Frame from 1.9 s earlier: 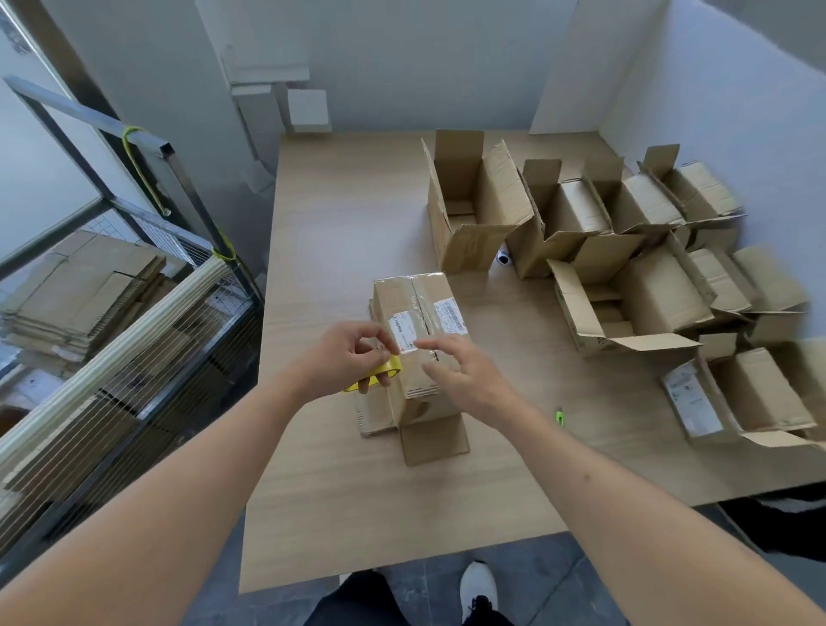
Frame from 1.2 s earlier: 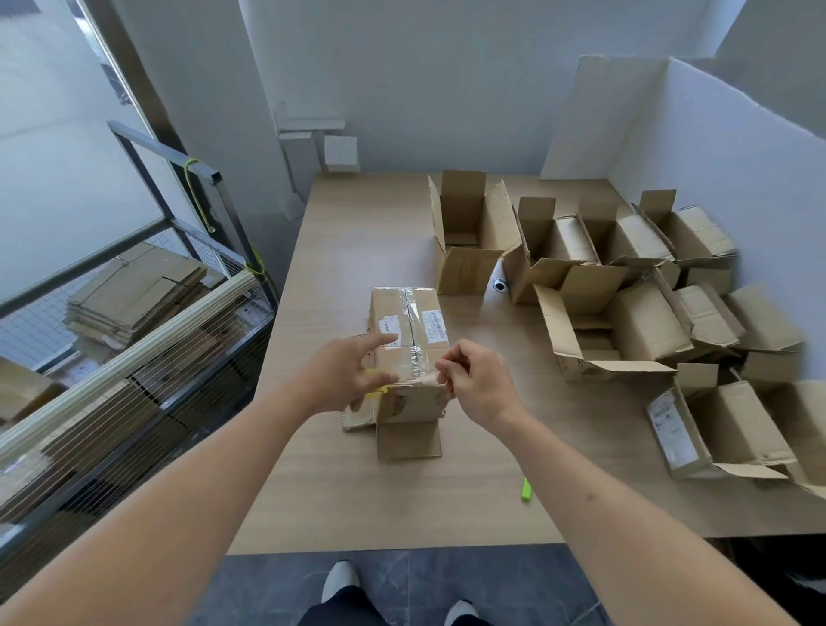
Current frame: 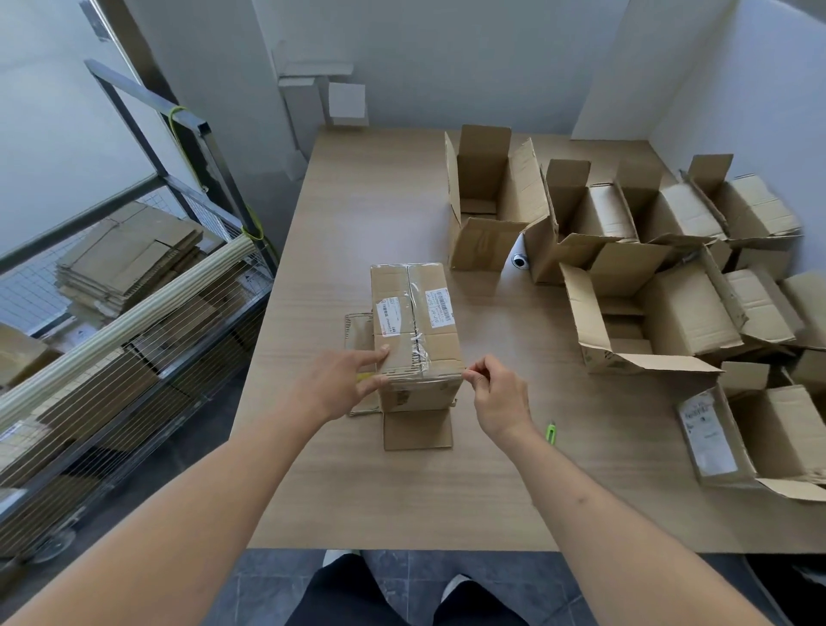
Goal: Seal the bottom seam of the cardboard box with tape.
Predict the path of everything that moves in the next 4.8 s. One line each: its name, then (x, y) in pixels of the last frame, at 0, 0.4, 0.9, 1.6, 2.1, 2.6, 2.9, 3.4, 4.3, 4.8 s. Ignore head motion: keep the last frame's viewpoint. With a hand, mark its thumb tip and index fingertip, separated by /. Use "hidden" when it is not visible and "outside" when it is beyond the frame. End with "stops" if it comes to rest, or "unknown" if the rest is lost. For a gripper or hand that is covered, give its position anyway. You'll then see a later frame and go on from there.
cardboard box with two white labels: (416, 341) (416, 340) (414, 338) (415, 338) (418, 331) (424, 322) (432, 317) (438, 321) stops
yellow tape roll: hidden (365, 378) (365, 376) (372, 377) (365, 381) (359, 370) (386, 374) (405, 389) (400, 388) (395, 386)
green utility knife: (551, 435) (551, 435) (551, 435) (551, 435) (551, 435) (551, 435) (551, 435) (545, 456) (425, 419) (443, 443)
left hand: (387, 374)/(385, 344) (391, 376)/(387, 345) (388, 374)/(386, 344) (393, 380)/(386, 344) (381, 390)/(387, 346) (379, 372)/(396, 330) (405, 374)/(417, 331) (424, 384)/(433, 339) (405, 373)/(405, 381) (401, 370)/(400, 378)
right hand: (469, 372)/(472, 383) (472, 375)/(473, 381) (464, 374)/(477, 377) (485, 382)/(466, 371) (418, 372)/(409, 373) (434, 366)/(424, 364) (450, 369)/(442, 344) (520, 463)/(538, 459) (439, 404)/(435, 386) (450, 436)/(449, 430)

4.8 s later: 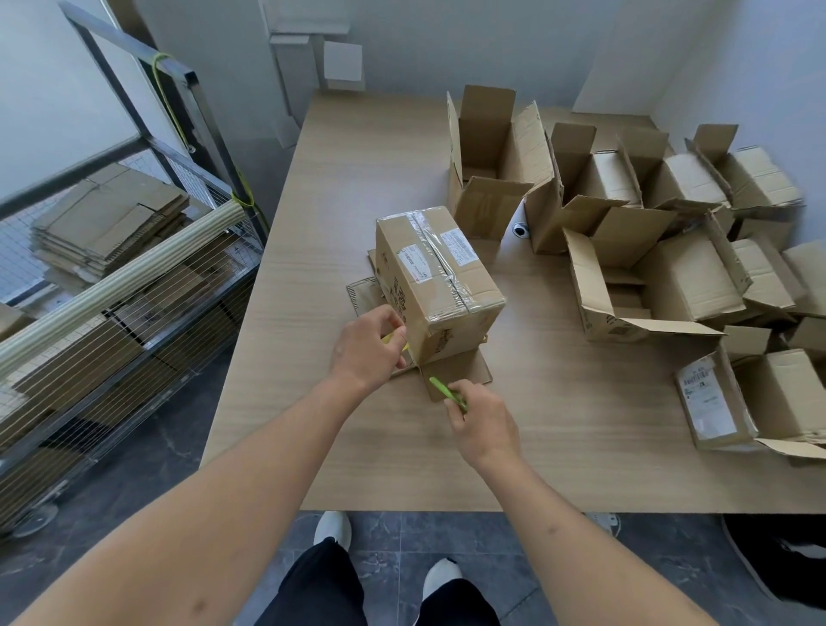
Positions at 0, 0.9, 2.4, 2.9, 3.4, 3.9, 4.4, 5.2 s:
yellow tape roll: (396, 342) (404, 343) (373, 317) (370, 319) (338, 365) (330, 365) (321, 365) (321, 365)
green utility knife: (448, 394) (487, 438) stops
left hand: (402, 326)/(402, 334) (407, 330)/(407, 336) (379, 306)/(377, 311) (373, 316)/(384, 311) (331, 370)/(341, 366) (364, 346)/(370, 328) (413, 342)/(416, 331) (417, 346)/(413, 332)
right hand: (451, 397)/(450, 391) (486, 350)/(487, 332) (387, 309)/(386, 308) (380, 317)/(383, 324) (427, 343)/(424, 302) (424, 362)/(422, 316) (488, 334)/(475, 324) (456, 356)/(476, 341)

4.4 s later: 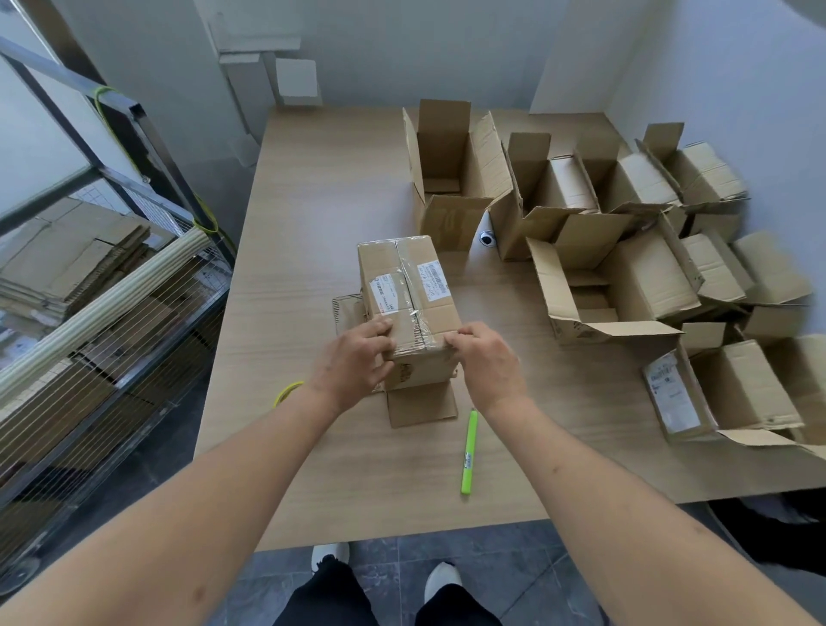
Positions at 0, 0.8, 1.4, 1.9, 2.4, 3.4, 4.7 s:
cardboard box with two white labels: (409, 314) (406, 309) (406, 311) (391, 312) (389, 309) (390, 305) (383, 310)
left hand: (386, 369)/(389, 358) (391, 371)/(386, 359) (387, 366)/(388, 355) (340, 351)/(379, 343) (345, 318)/(353, 281) (328, 343)/(343, 302) (348, 372)/(362, 339)
right hand: (458, 356)/(446, 346) (430, 379)/(447, 363) (458, 355)/(449, 343) (378, 375)/(426, 336) (396, 364)/(413, 326) (333, 348)/(368, 282) (428, 355)/(383, 304)

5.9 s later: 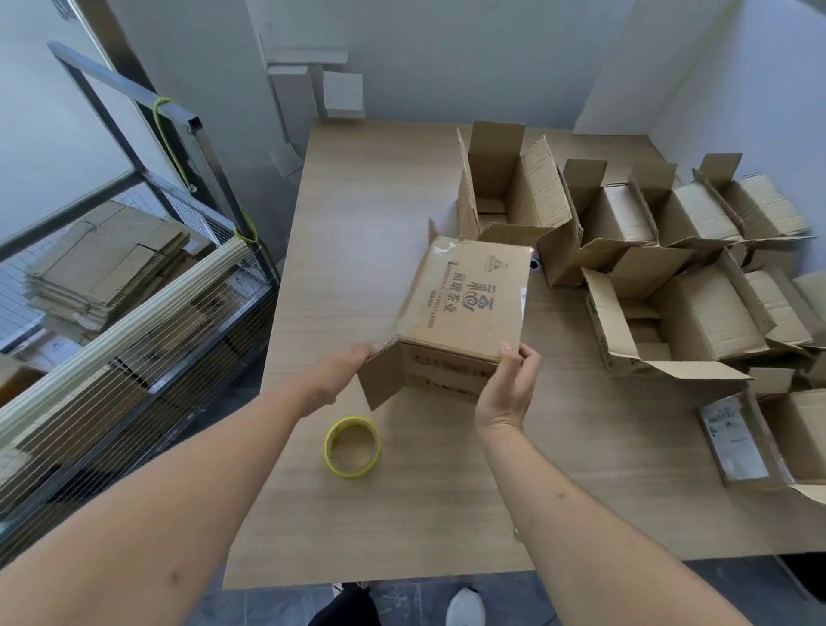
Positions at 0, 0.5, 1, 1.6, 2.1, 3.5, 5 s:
cardboard box with two white labels: (462, 314) (400, 343) (416, 354) (428, 362) (420, 356) (702, 496) (771, 508)
left hand: (383, 351)/(389, 364) (436, 390)/(409, 356) (440, 416)/(431, 380) (431, 437)/(382, 344) (420, 434)/(380, 344) (646, 522)/(641, 422) (769, 547)/(720, 465)
right hand: (509, 345)/(508, 345) (451, 398)/(458, 372) (438, 375)/(474, 333) (495, 374)/(489, 355) (467, 391)/(483, 348) (796, 599)/(820, 536) outside/(825, 497)

